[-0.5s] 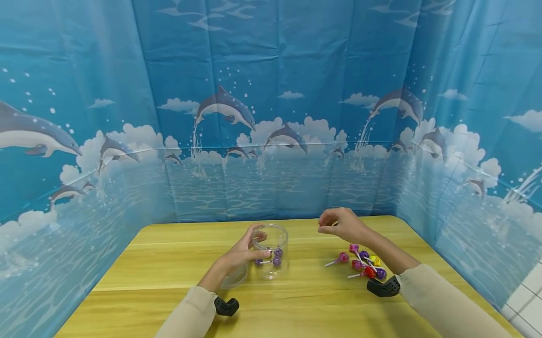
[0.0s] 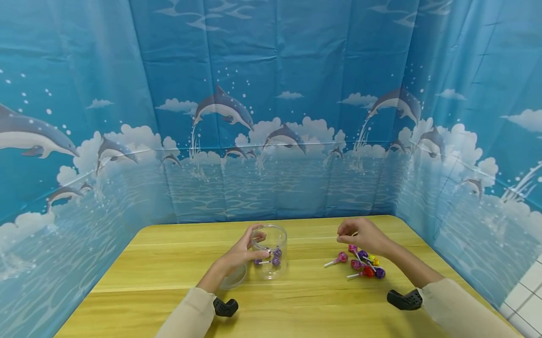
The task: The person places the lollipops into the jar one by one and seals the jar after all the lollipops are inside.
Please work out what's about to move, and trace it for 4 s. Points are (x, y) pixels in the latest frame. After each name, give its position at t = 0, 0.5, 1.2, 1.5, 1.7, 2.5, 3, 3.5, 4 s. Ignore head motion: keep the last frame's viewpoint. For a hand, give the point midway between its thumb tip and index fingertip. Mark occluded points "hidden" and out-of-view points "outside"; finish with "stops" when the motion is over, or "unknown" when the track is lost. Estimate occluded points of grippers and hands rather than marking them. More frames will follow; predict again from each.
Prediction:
yellow lollipop: (373, 260) (373, 260) (373, 260) (374, 263) (372, 262) (349, 243) (331, 237) (310, 224) (284, 221)
right hand: (345, 238) (361, 248) (370, 254) (368, 256) (369, 252) (360, 228) (345, 222) (325, 210) (299, 206)

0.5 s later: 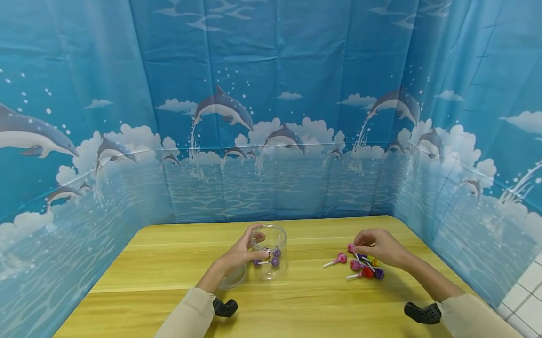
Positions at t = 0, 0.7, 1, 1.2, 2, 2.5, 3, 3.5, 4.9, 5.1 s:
yellow lollipop: (373, 262) (373, 262) (374, 264) (371, 262) (349, 243) (330, 237) (310, 225) (284, 221) (266, 261) (266, 261)
right hand: (361, 248) (370, 254) (367, 257) (368, 253) (359, 229) (344, 222) (324, 211) (299, 206) (272, 229) (273, 229)

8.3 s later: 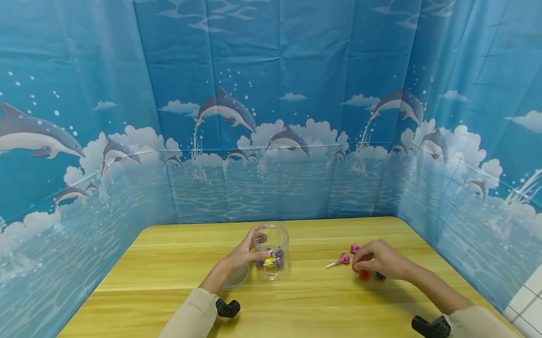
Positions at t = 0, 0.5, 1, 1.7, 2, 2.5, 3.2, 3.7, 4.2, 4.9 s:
red lollipop: (364, 274) (346, 261) (335, 249) (311, 232) (291, 228) (269, 239) (264, 267) stops
right hand: (361, 267) (362, 248) (354, 235) (330, 219) (309, 214) (283, 224) (269, 245) (275, 238) (293, 230) (319, 227)

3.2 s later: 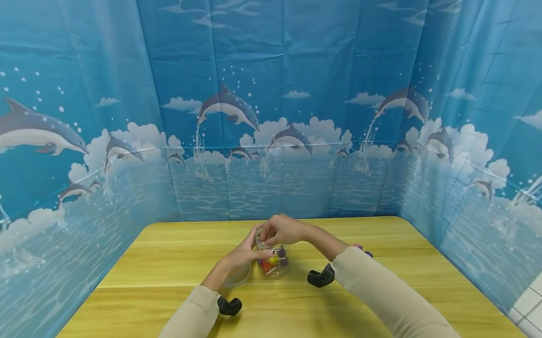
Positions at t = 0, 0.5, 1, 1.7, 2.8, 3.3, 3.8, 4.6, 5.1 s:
pink lollipop: (360, 265) (360, 265) (360, 265) (360, 265) (360, 265) (360, 265) (360, 265) (360, 262) (353, 255)
right hand: (272, 244) (277, 237) (296, 229) (322, 227) (363, 247) (381, 261) (386, 267) (378, 254) (373, 242)

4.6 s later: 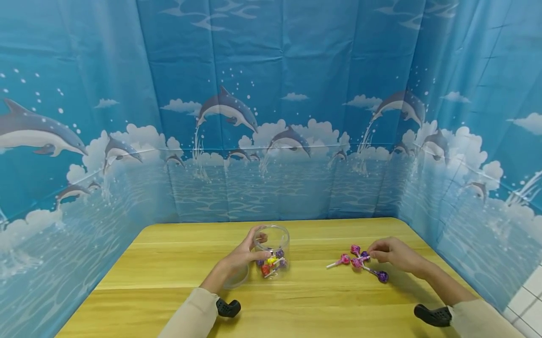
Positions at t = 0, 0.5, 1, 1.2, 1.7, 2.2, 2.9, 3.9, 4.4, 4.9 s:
pink lollipop: (357, 263) (351, 256) (331, 248) (325, 245) (309, 235) (288, 227) (263, 241) (268, 255) stops
right hand: (376, 255) (371, 243) (353, 235) (344, 232) (329, 222) (308, 213) (274, 230) (276, 230) (289, 226) (308, 225)

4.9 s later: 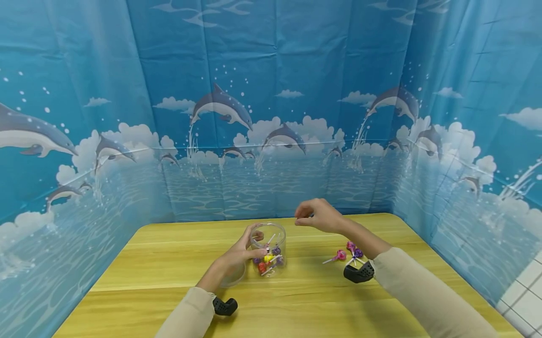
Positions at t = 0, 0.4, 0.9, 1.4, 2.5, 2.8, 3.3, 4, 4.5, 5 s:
purple lollipop: (378, 271) (378, 271) (378, 271) (378, 271) (378, 270) (370, 256) (341, 243) (306, 231) (277, 228) (273, 240)
right hand: (303, 223) (320, 228) (339, 235) (357, 252) (368, 255) (370, 240) (353, 229) (318, 217) (290, 214) (279, 227)

